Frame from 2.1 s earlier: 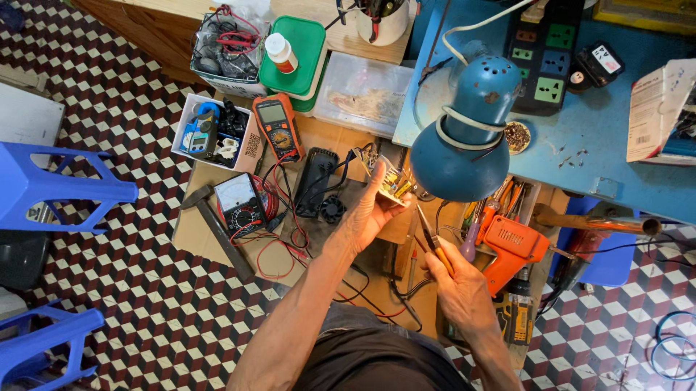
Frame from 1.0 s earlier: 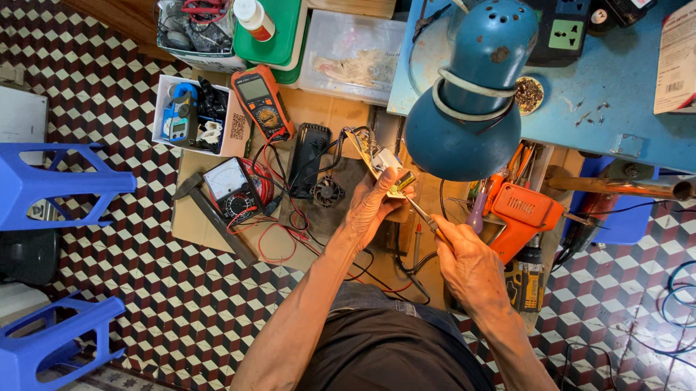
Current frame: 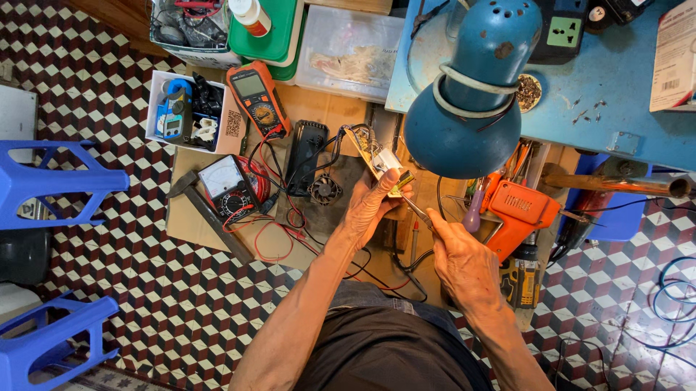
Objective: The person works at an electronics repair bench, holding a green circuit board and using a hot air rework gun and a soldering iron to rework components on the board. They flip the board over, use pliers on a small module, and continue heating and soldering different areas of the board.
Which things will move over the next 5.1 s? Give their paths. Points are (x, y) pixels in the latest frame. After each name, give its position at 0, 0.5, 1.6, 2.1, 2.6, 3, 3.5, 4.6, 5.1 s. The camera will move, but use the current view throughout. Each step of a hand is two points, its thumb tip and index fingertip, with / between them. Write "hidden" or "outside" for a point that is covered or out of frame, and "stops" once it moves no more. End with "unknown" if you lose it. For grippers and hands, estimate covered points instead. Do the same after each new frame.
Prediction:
left hand: (390, 173)/(397, 167) (388, 174)/(396, 163) (390, 172)/(397, 162) (392, 173)/(396, 164) (370, 154)/(396, 161) (357, 139)/(398, 155) (363, 136)/(402, 152) (364, 121)/(396, 139) (367, 126)/(397, 143)
right hand: (437, 239)/(431, 210) (428, 237)/(427, 212) (427, 235)/(427, 211) (428, 237)/(427, 212) (431, 239)/(432, 212) (439, 242)/(445, 219) (442, 209)/(444, 198) (403, 183)/(402, 168) (401, 188)/(400, 174)

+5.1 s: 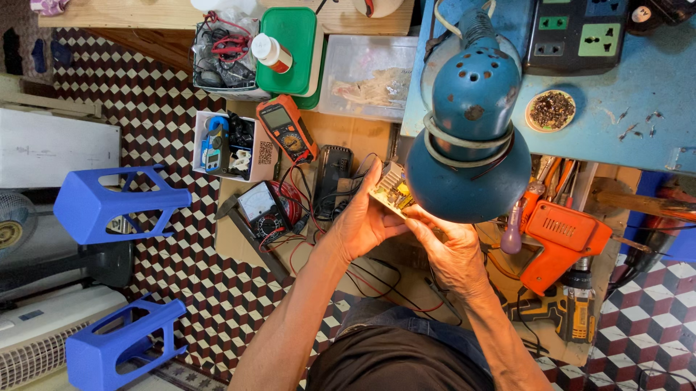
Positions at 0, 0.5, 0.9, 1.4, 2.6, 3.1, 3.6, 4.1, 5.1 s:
left hand: (373, 164)/(408, 176) (377, 181)/(408, 185) (381, 207)/(409, 198) (388, 220)/(407, 204) (371, 190)/(409, 188) (360, 178)/(407, 180) (377, 189)/(411, 188) (379, 194)/(410, 188) (397, 219)/(415, 201)
right hand: (410, 225)/(408, 210) (412, 233)/(416, 221) (415, 238)/(418, 227) (415, 238)/(419, 230) (418, 234)/(418, 221) (411, 235)/(417, 219) (421, 234)/(422, 221) (465, 261)/(476, 246) (474, 246)/(477, 228)

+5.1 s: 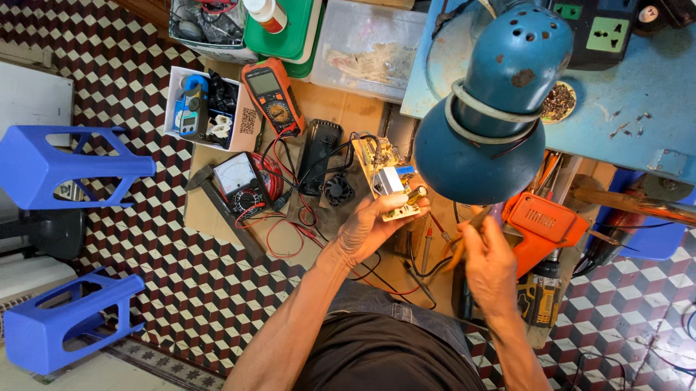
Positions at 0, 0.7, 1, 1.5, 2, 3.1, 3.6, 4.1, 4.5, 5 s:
orange-handled needle-nose pliers: (463, 237) (418, 257) (417, 254) (417, 253) (412, 252) (409, 253) (455, 240) hidden hidden hidden
left hand: (397, 197)/(414, 180) (404, 207)/(415, 177) (402, 209)/(412, 177) (405, 205)/(416, 174) (407, 206)/(416, 176) (407, 204)/(421, 179) (399, 189)/(419, 178) (394, 197)/(407, 194) (395, 200)/(413, 194) (394, 209)/(414, 193)
right hand: (469, 230)/(473, 212) (425, 260)/(405, 255) (425, 257)/(404, 256) (425, 255)/(404, 254) (420, 251)/(399, 250) (416, 250)/(393, 249) (450, 242)/(456, 243) (427, 208)/(415, 209) (426, 208)/(416, 209) (419, 213)/(410, 211)

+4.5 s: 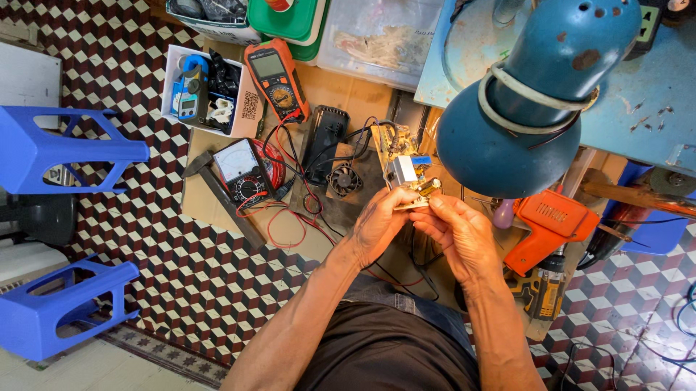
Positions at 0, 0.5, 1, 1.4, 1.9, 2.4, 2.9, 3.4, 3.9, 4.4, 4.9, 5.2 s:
green and tan circuit board with wires: (401, 167) (399, 169) (400, 170) (400, 170) (402, 171) (405, 173) (410, 172) (410, 176) (387, 200) (355, 208) (332, 199) (340, 200)
left hand: (411, 192)/(428, 186) (408, 201)/(428, 185) (407, 197)/(424, 190) (408, 200)/(426, 194) (409, 203)/(427, 190) (411, 204)/(422, 206) (414, 199)/(432, 194) (413, 195)/(433, 197) (381, 199)/(398, 202) (330, 214)/(372, 222) (329, 226)/(315, 192) (340, 218)/(342, 187)
right hand: (440, 200)/(429, 201) (433, 205)/(423, 203) (423, 213)/(426, 204) (422, 217)/(424, 206) (422, 219)/(425, 207) (424, 221)/(427, 211) (424, 223)/(426, 211) (429, 227)/(428, 215) (411, 232)/(417, 220) (386, 221)/(383, 207) (373, 205)/(372, 191) (373, 204)/(373, 189)

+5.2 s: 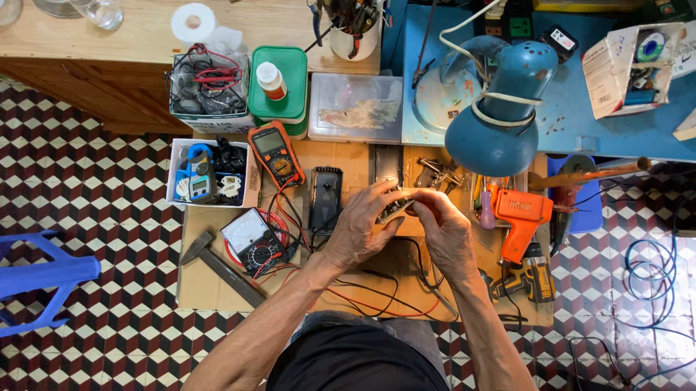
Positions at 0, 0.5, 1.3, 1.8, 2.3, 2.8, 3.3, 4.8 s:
green and tan circuit board with wires: (394, 209) (413, 218) (422, 200) (418, 203) (416, 205) stops
left hand: (398, 222)/(401, 191) (425, 195)/(431, 187) (430, 172)/(434, 177) (428, 178)/(433, 182) (425, 179)/(425, 183) (425, 179)/(426, 182) (428, 175)/(424, 185) (423, 181)/(425, 184)
right hand: (417, 207)/(414, 196) (441, 193)/(441, 183) (445, 174)/(448, 173) (443, 181)/(440, 180) (440, 181)/(439, 176) (440, 180)/(445, 172) (441, 179)/(446, 174) (438, 185)/(437, 180)

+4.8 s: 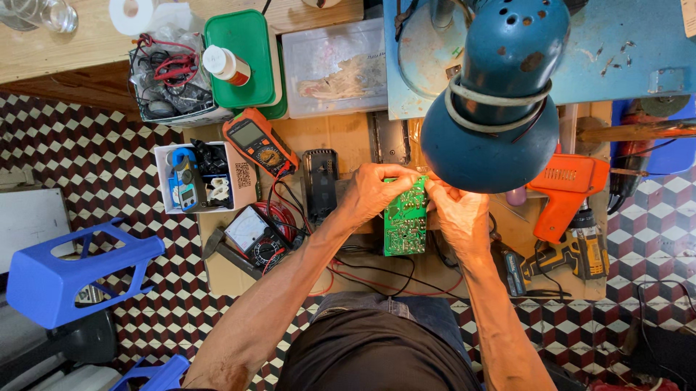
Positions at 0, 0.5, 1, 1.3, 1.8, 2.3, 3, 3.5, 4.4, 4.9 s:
green and tan circuit board with wires: (406, 216) (405, 215) (404, 215) (405, 216) (404, 216) (405, 216) (399, 203) (413, 218) (413, 228) (405, 236)
left hand: (411, 179)/(416, 179) (410, 182)/(416, 178) (412, 184)/(416, 180) (412, 183)/(416, 181) (413, 182)/(416, 181) (410, 188)/(416, 178) (403, 210)/(408, 193) (422, 228)/(422, 198) (417, 245)/(424, 219) (407, 254)/(412, 232)
right hand: (429, 184)/(428, 175) (429, 181)/(434, 169) (429, 183)/(433, 171) (429, 184)/(431, 174) (429, 182)/(431, 171) (429, 180)/(433, 168) (432, 198)/(429, 187) (438, 202)/(435, 191) (444, 230)/(442, 216) (436, 243)/(435, 230)

